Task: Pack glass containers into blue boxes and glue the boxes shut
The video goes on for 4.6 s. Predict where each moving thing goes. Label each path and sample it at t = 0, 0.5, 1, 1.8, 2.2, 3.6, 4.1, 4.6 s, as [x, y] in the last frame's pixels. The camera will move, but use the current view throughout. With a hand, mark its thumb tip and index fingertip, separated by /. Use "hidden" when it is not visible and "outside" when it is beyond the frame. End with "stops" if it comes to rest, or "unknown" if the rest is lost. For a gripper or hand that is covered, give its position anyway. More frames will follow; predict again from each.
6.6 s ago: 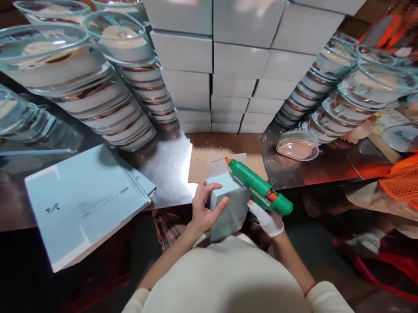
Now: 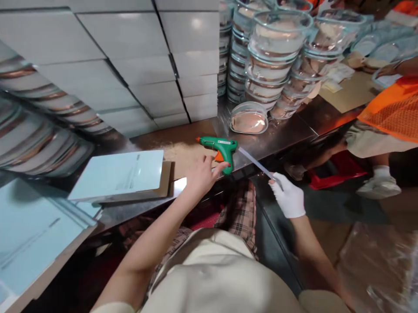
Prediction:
green hot glue gun: [219, 148] [222, 151] [212, 156] [221, 143] [197, 142] stops
translucent glue stick: [257, 164] [269, 154] [271, 164] [259, 148] [246, 148] [221, 147] stops
light blue cardboard box: [121, 177] [121, 177] [121, 177] [121, 177] [116, 174] hidden [198, 163] [192, 174]
lidded glass container: [249, 119] [249, 119] [249, 119] [249, 119] [249, 119] [244, 119] [212, 68] [179, 179]
left hand: [224, 163]/[213, 163] [225, 170]/[216, 153] [215, 185]/[207, 165] [231, 166]/[222, 149] [159, 176]/[158, 154] unknown
right hand: [271, 181]/[268, 174] [273, 172]/[269, 165] [274, 176]/[264, 171] [260, 150]/[257, 148] [262, 151]/[265, 138] [233, 116]/[240, 104] outside [203, 172]/[209, 138]

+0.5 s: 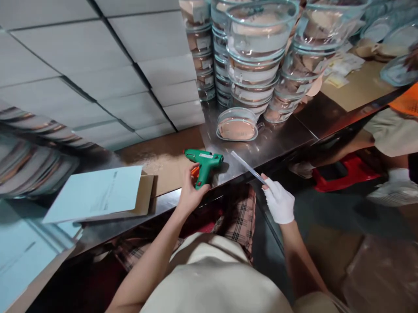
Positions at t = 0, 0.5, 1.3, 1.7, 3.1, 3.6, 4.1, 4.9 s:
green hot glue gun: [205, 162] [190, 170] [206, 152] [163, 161] [163, 161] [163, 161] [163, 161] [202, 154]
translucent glue stick: [250, 170] [245, 188] [244, 159] [226, 161] [151, 187] [151, 187] [151, 187] [235, 161]
light blue cardboard box: [99, 195] [99, 195] [99, 195] [91, 192] hidden [176, 177] [176, 187] [166, 195]
lidded glass container: [237, 126] [237, 126] [237, 126] [237, 126] [233, 124] [155, 77] [158, 195] hidden
left hand: [209, 183]/[201, 163] [196, 201]/[187, 179] [218, 177]/[209, 157] [123, 199]/[126, 173] unknown
right hand: [265, 183]/[261, 174] [262, 190]/[253, 183] [252, 157]/[249, 154] [251, 160]/[254, 145] [217, 122]/[224, 108] unknown

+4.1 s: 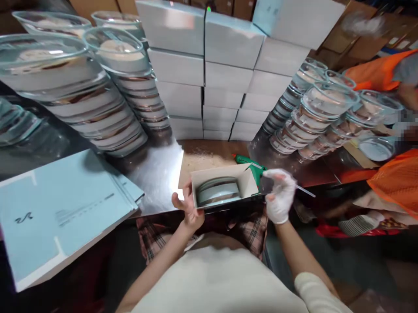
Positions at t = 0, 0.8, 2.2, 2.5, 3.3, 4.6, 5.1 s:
translucent glue stick: [299, 187] [289, 183] hidden hidden [286, 177] stops
light blue cardboard box: [225, 189] [219, 193] [220, 193] [218, 199] [219, 205] [235, 121] outside
left hand: [198, 211]/[200, 186] [210, 205]/[205, 189] [219, 192]/[214, 186] [214, 194]/[209, 187] [207, 197]/[201, 191] [157, 176]/[150, 153] unknown
right hand: [268, 197]/[272, 169] [253, 180]/[257, 181] unknown

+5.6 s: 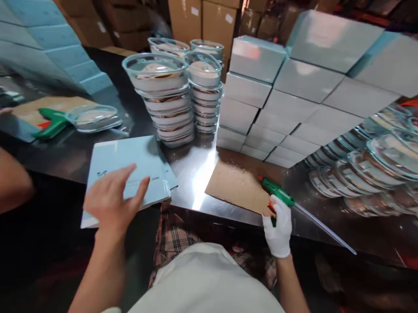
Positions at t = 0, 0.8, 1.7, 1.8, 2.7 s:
green hot glue gun: [278, 193] [278, 193] [278, 193] [278, 193] [286, 199]
translucent glue stick: [325, 228] [325, 228] [325, 228] [325, 228] [332, 222]
light blue cardboard box: [127, 174] [215, 225] [256, 222] [254, 222] [233, 227]
left hand: [147, 169]/[114, 158] [205, 219]/[204, 208] unknown
right hand: [267, 209]/[274, 196] [246, 212]/[241, 213] [264, 231]/[280, 209] [266, 238]/[270, 211] [283, 209]/[286, 215]

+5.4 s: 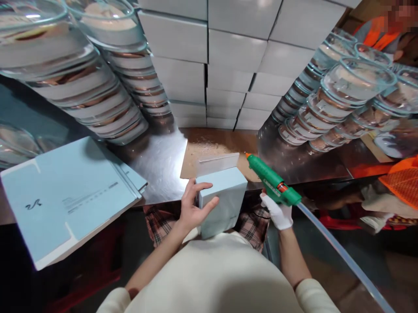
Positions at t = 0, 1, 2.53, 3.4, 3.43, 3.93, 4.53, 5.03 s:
green hot glue gun: [274, 182] [265, 162] stops
translucent glue stick: [343, 256] [297, 176] stops
light blue cardboard box: [221, 200] [218, 210] [193, 180] hidden hidden hidden [295, 146] [233, 168]
lidded glass container: [361, 84] [361, 84] [362, 87] [375, 91] [375, 91] [382, 94] hidden [232, 180]
left hand: [215, 197]/[210, 187] [204, 193]/[196, 181] [193, 195]/[167, 169] unknown
right hand: [258, 191]/[260, 190] [238, 203]/[228, 184] [330, 81]/[351, 70] unknown

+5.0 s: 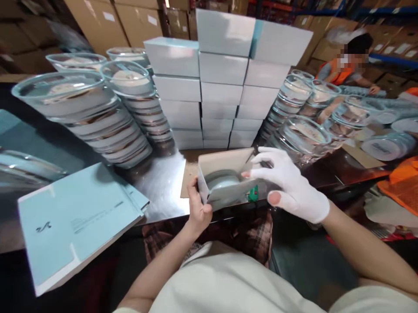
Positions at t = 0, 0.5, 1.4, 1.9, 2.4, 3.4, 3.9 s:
green hot glue gun: [253, 191] [253, 191] [266, 163] hidden hidden [241, 168] [241, 168]
translucent glue stick: [289, 185] [289, 185] [319, 178] hidden hidden [275, 185] [275, 185]
light blue cardboard box: [225, 178] [212, 194] [208, 202] [216, 202] [214, 201] [214, 213] [212, 213]
left hand: [211, 207]/[201, 176] [193, 215]/[188, 193] [201, 198]/[194, 191] [218, 197]/[211, 190] [212, 199]/[204, 191] [201, 197]/[181, 182] [204, 199]/[197, 194]
right hand: [277, 200]/[251, 173] [222, 191]/[224, 173] [259, 179]/[265, 176] unknown

